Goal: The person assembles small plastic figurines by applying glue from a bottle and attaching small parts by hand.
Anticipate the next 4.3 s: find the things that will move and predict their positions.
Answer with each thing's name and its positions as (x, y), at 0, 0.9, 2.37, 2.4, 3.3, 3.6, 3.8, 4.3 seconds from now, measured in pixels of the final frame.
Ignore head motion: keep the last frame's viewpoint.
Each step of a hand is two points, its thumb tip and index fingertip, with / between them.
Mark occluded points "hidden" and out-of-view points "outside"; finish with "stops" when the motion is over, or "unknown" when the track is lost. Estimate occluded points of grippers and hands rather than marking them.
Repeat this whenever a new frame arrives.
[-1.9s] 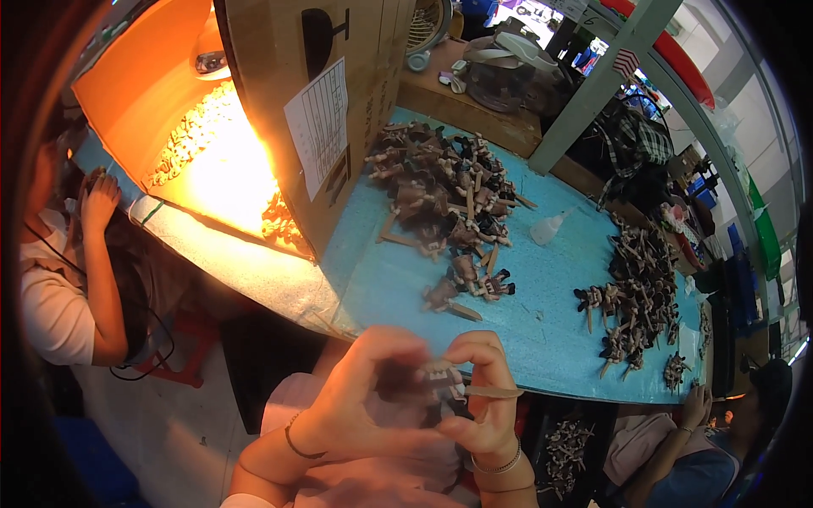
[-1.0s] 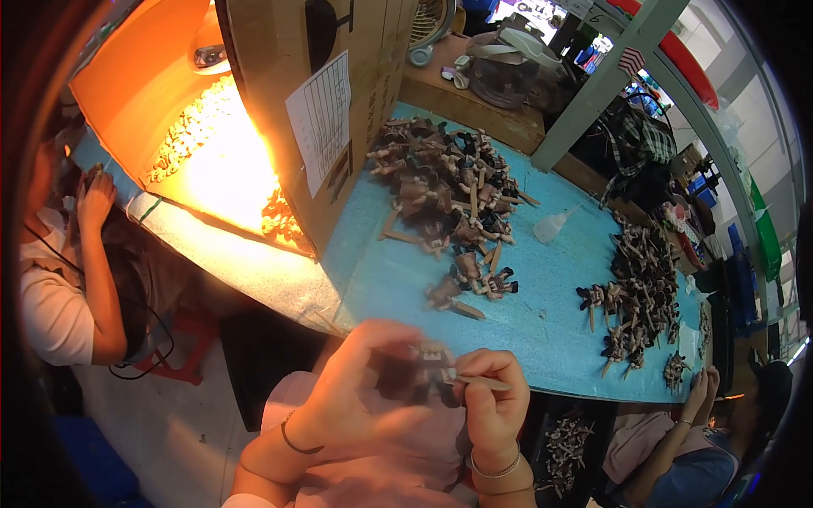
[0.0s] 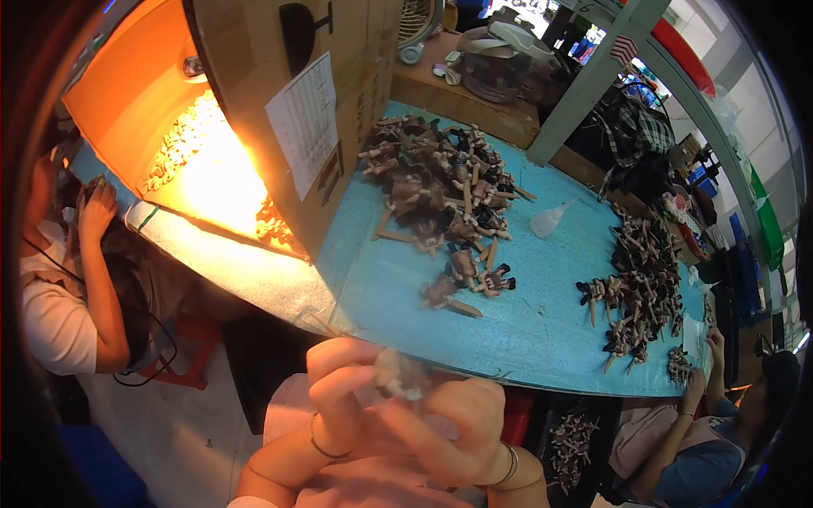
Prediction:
small brown figurine with sword: (440, 291) (438, 293) (366, 329) (360, 326) (377, 357) (382, 357) (382, 359) (388, 353)
translucent glue bottle with long nozzle: (546, 222) (546, 222) (530, 337) (532, 339) (555, 439) (538, 447) (537, 449) (538, 437)
left hand: (415, 392)/(358, 378) (420, 296)/(441, 286) (381, 339)/(366, 313) (377, 336)/(363, 309) (372, 350)/(348, 354) (383, 356)/(354, 358) stops
right hand: (404, 428)/(388, 406) (583, 262)/(607, 236) (519, 343)/(531, 321) (522, 343)/(533, 322) (530, 483)/(559, 410) (496, 472)/(538, 418) (492, 469)/(532, 417) (497, 471)/(528, 411)

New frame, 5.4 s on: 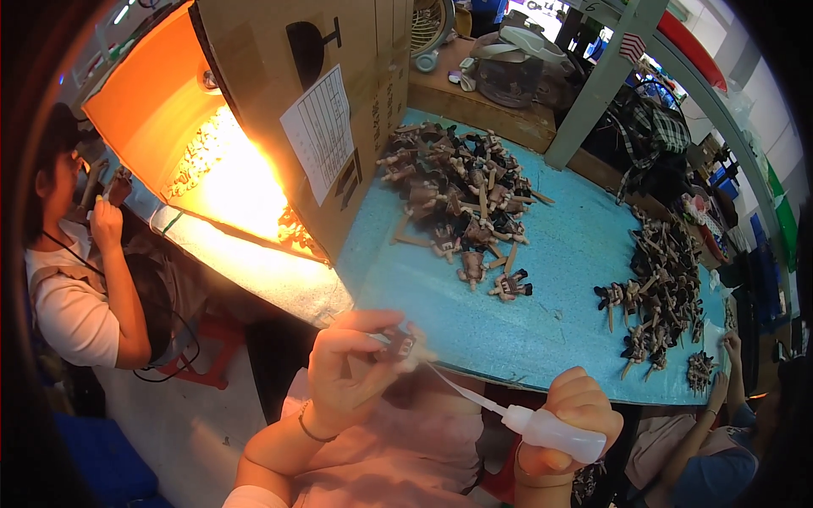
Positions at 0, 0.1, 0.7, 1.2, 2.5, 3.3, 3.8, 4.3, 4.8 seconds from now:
small brown figurine with sword: (401, 347) (404, 347) (407, 354) (407, 358) (361, 354) (242, 343) (241, 330) (375, 353) (395, 362)
translucent glue bottle with long nozzle: (558, 434) (554, 434) (564, 422) (562, 431) (586, 234) hidden hidden (563, 229) (563, 229)
small tan plastic figurine part: hidden hidden hidden hidden hidden hidden hidden (389, 342) (408, 351)
left hand: (404, 357)/(376, 342) (406, 358)/(383, 343) (403, 364)/(381, 344) (403, 366)/(383, 351) (366, 362)/(350, 337) (248, 351)/(234, 336) (250, 341)/(240, 320) (369, 382)/(374, 344) (387, 389)/(398, 355)
right hand: (539, 486)/(565, 415) (536, 484)/(564, 413) (549, 468)/(570, 404) (554, 477)/(573, 412) (566, 234)/(576, 229) (285, 178)/(292, 179) (269, 297)/(263, 289) (406, 340)/(397, 312) (429, 362)/(421, 346)

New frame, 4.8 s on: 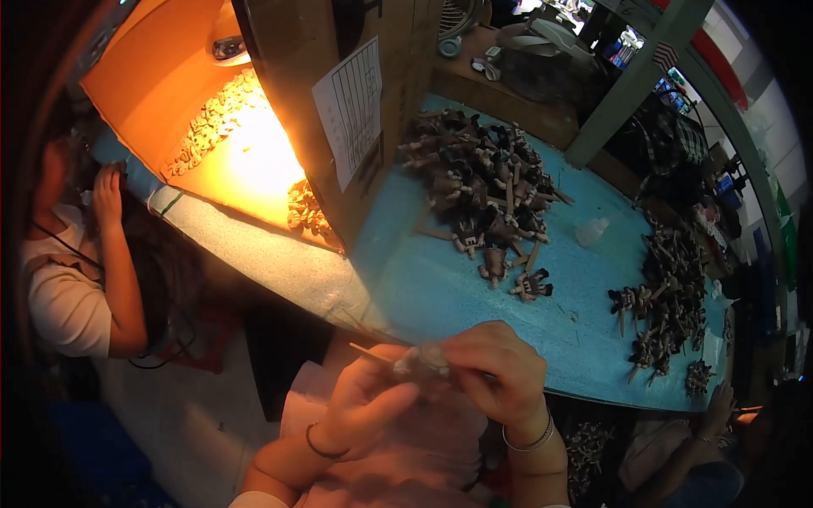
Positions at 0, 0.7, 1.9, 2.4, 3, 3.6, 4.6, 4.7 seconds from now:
small brown figurine with sword: (418, 364) (414, 361) (439, 341) (468, 382) (478, 372) (495, 372) (644, 321) (644, 319)
small tan plastic figurine part: (433, 354) (421, 345) (443, 328) hidden hidden hidden hidden hidden
left hand: (408, 393)/(420, 357) (411, 376)/(404, 353) (433, 377)/(429, 347) (435, 381)/(450, 348) (440, 388)/(459, 342) (481, 413)/(466, 336) (535, 291)/(551, 277) (534, 289)/(548, 280)
right hand: (453, 365)/(449, 350) (437, 367)/(442, 354) (431, 372)/(458, 323) (454, 427)/(471, 345) (459, 411)/(474, 334) (495, 399)/(487, 340) (640, 337)/(655, 308) (639, 335)/(653, 303)

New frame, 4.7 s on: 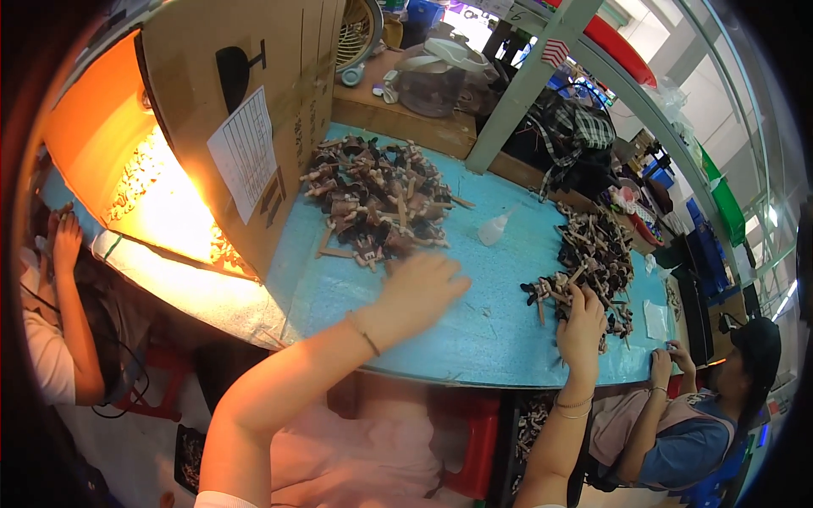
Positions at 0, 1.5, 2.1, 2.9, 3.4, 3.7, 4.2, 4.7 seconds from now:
small brown figurine with sword: hidden (346, 346) (352, 357) (352, 357) (347, 360) (343, 362) (343, 366) (346, 368)
translucent glue bottle with long nozzle: (492, 231) (526, 381) (501, 415) (512, 425) (515, 425) (506, 426) (516, 412) (514, 415)
left hand: (440, 291)/(453, 280) (347, 362)/(329, 339) (344, 368)/(328, 359) (343, 370)/(326, 359) (340, 378)/(324, 361) (343, 376)/(324, 358) (342, 385)/(325, 362) (344, 388)/(329, 364)
right hand: (566, 318)/(573, 286) (530, 419)/(529, 359) (485, 464)/(506, 398) (497, 470)/(514, 407) (502, 478)/(513, 410) (494, 472)/(510, 407) (502, 452)/(517, 394) (507, 466)/(517, 397)

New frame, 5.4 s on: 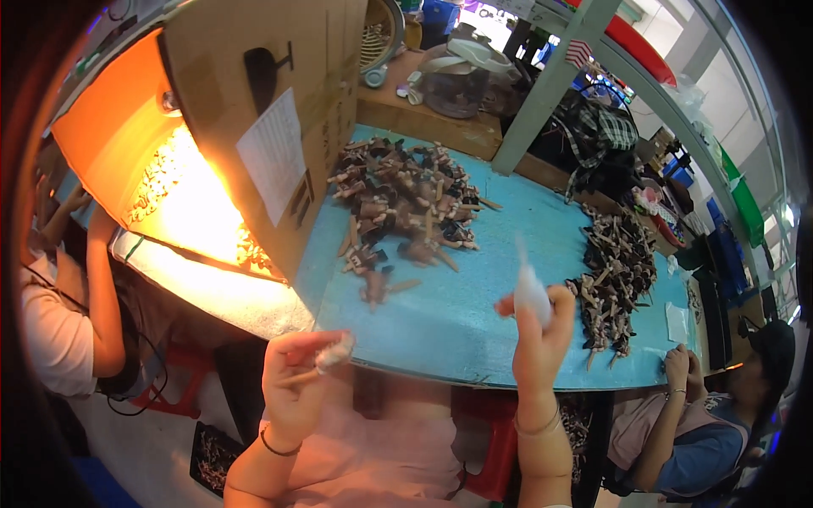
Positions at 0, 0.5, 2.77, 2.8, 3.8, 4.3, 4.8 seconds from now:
small brown figurine with sword: (330, 354) (328, 377) (354, 399) (356, 398) (355, 377) (365, 370) (414, 358)
translucent glue bottle with long nozzle: (532, 296) (546, 228) (520, 246) stops
small tan plastic figurine part: hidden hidden (363, 385) (365, 386) (359, 362) (367, 355) hidden
left hand: (328, 366)/(318, 337) (322, 396)/(322, 366) (343, 417)/(351, 396) (344, 417)/(354, 397) (356, 393)/(344, 374) (364, 383)/(360, 365) (366, 381)/(368, 351)
right hand: (530, 303)/(539, 289) (523, 233)/(542, 224) (380, 388)/(370, 379) (380, 389)/(370, 380) (381, 386)/(376, 373) (389, 379)/(382, 358) (403, 404)/(413, 326)

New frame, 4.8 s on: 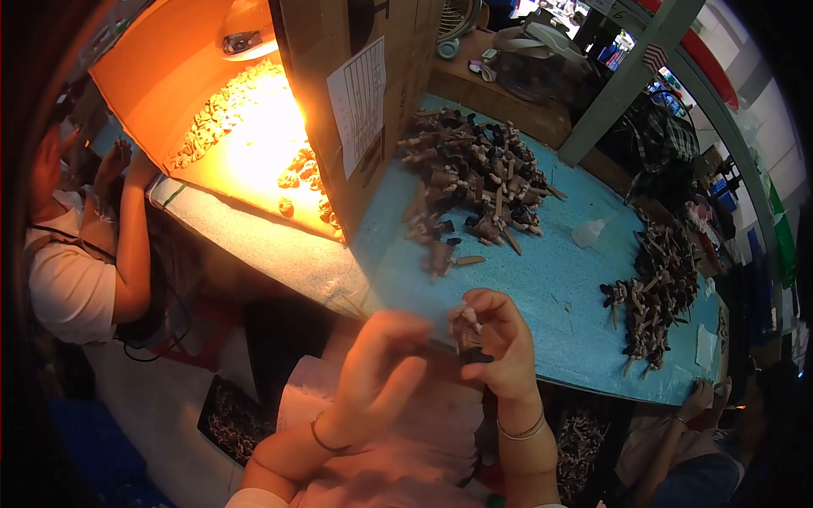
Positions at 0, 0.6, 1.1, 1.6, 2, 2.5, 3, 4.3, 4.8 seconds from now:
small brown figurine with sword: (467, 335) (464, 358) (461, 359) (469, 362) (464, 354) (447, 393) (440, 415) (446, 384) (450, 379)
left hand: (415, 355)/(420, 323) (450, 371)/(443, 323) (474, 406)/(454, 324) (470, 408)/(454, 323) (454, 390)/(456, 319) (439, 400)/(443, 359) (436, 425)/(441, 389) (431, 405)/(437, 371) (429, 398)/(434, 368)
right hand: (450, 383)/(469, 302) (461, 402)/(463, 317) (450, 398)/(465, 321) (467, 399)/(463, 325) (470, 383)/(457, 327) (440, 418)/(463, 367) (441, 433)/(453, 393) (426, 422)/(449, 368) (428, 416)/(444, 362)

